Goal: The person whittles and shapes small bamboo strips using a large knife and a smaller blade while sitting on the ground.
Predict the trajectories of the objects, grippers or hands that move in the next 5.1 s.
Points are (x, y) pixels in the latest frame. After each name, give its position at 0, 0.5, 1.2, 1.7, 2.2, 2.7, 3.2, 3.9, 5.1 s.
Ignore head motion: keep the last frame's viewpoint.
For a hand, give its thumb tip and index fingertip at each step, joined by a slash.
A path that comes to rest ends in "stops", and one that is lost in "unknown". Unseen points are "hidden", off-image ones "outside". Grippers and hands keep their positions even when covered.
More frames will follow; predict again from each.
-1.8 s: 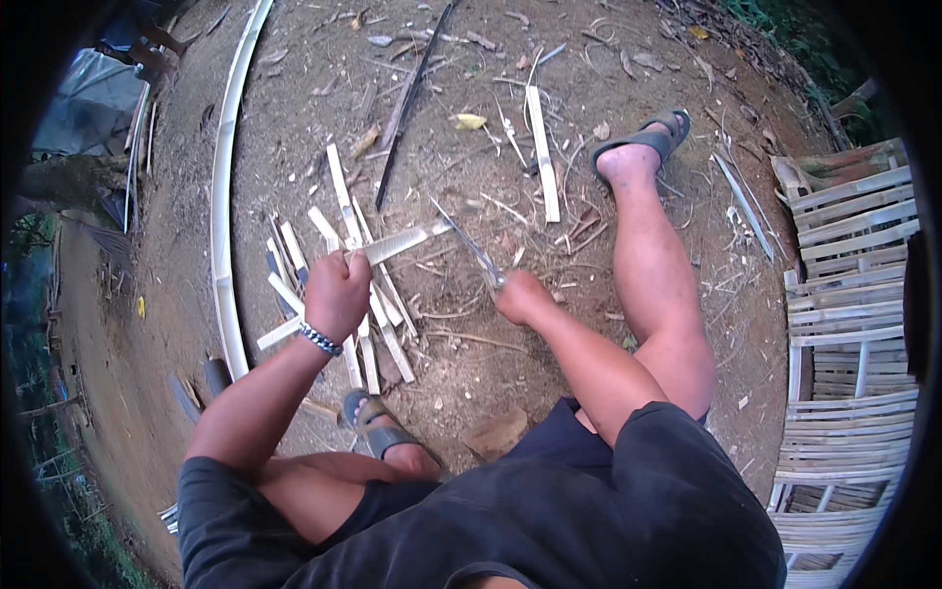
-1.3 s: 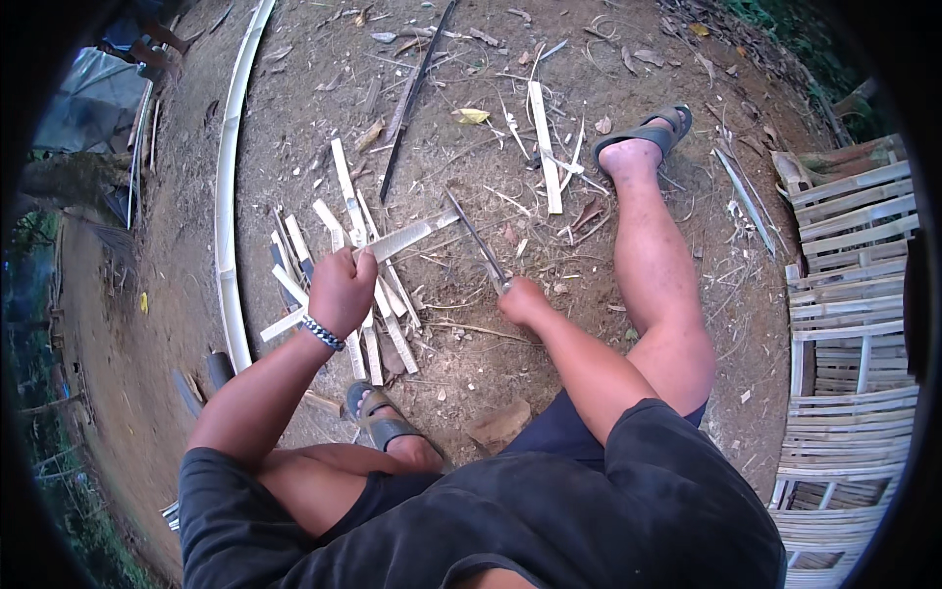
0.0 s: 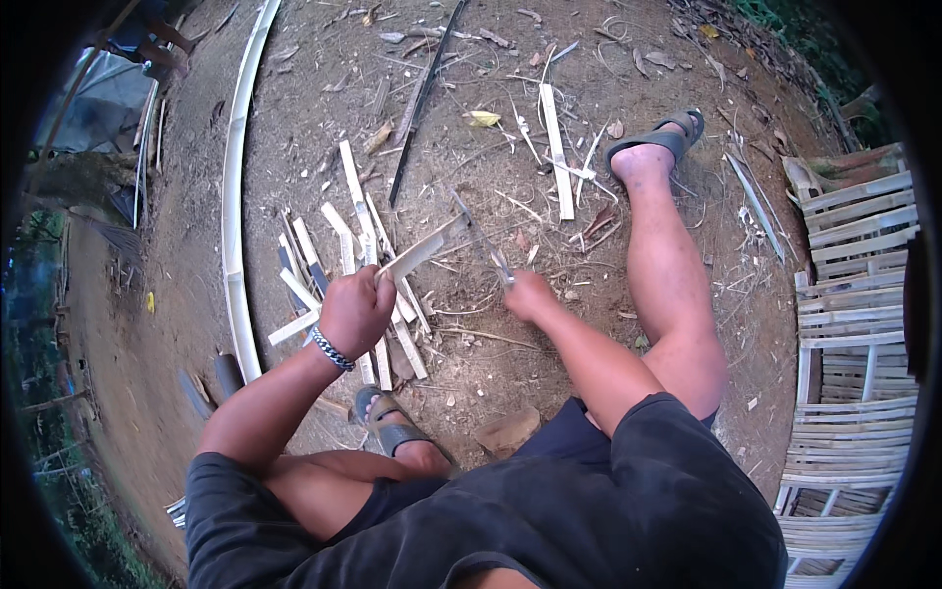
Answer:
short flat bamboo strip: (417, 255) (402, 236) (415, 248) (414, 252) (412, 247) (415, 244) (414, 250) (395, 226) (469, 205)
large machete knife: (487, 246) (486, 245) (448, 262) (403, 262) (431, 256) (482, 242) (466, 273) (491, 243) (584, 184)
left hand: (388, 275)/(375, 294) (362, 257)/(355, 251) (377, 281)/(383, 270) (377, 284)/(376, 275) (383, 279)/(379, 272) (376, 277)/(380, 265) (369, 290)/(378, 278) (348, 240)/(343, 243) (458, 281)/(462, 232)
right hand: (501, 300)/(503, 290) (499, 295)/(506, 297) (478, 304)/(472, 293) (476, 314)/(465, 294) (486, 311)/(475, 295) (504, 301)/(497, 287) (496, 308)/(490, 293) (517, 298)/(523, 296) (515, 233)/(519, 243)

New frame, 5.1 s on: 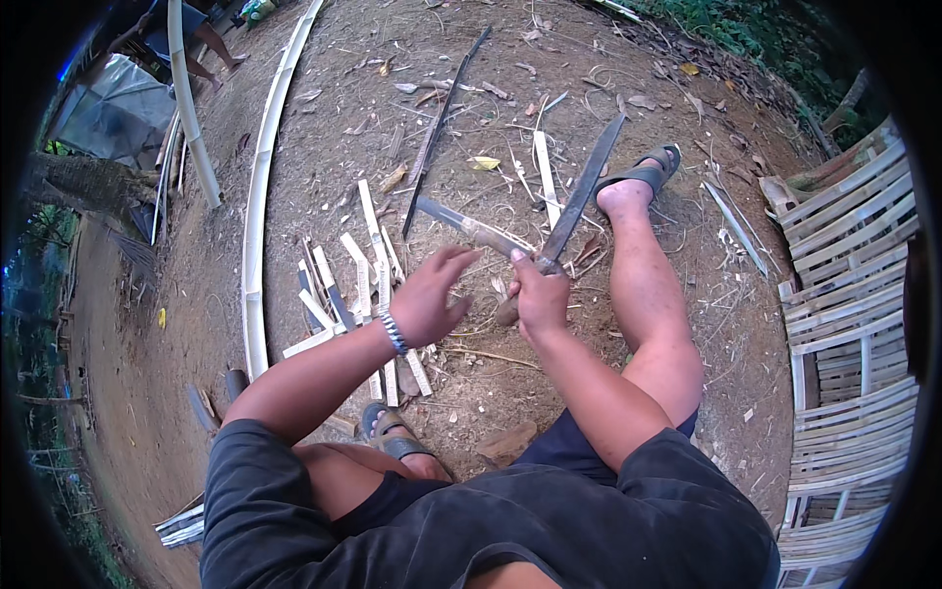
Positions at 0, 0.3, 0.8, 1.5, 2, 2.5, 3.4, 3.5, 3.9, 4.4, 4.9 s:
short flat bamboo strip: (475, 230) (473, 258) (407, 228) (414, 283) (411, 277) (414, 275) (415, 278) (413, 281) (412, 280) (409, 272) (408, 287)
large machete knife: (571, 211) (508, 216) (516, 253) (409, 279) (444, 282) (482, 286) (449, 283) (443, 284) (425, 293) (488, 289) (500, 271)
left hand: (465, 294)/(469, 251) (483, 295)/(481, 253) (380, 224)/(366, 240) (382, 295)/(373, 323) (373, 283)/(371, 314) (374, 279)/(376, 311) (367, 295)/(377, 314) (365, 293)/(374, 311) (368, 297)/(376, 314) (358, 283)/(365, 301) (362, 305)/(364, 289)
right hand: (514, 253)/(517, 262) (479, 271)/(476, 272) (495, 295)/(505, 287) (460, 333)/(457, 322) (481, 332)/(478, 315) (506, 332)/(506, 326) (484, 333)/(480, 315) (480, 333)/(475, 314) (483, 340)/(481, 331) (505, 338)/(511, 334) (502, 322)/(506, 323)

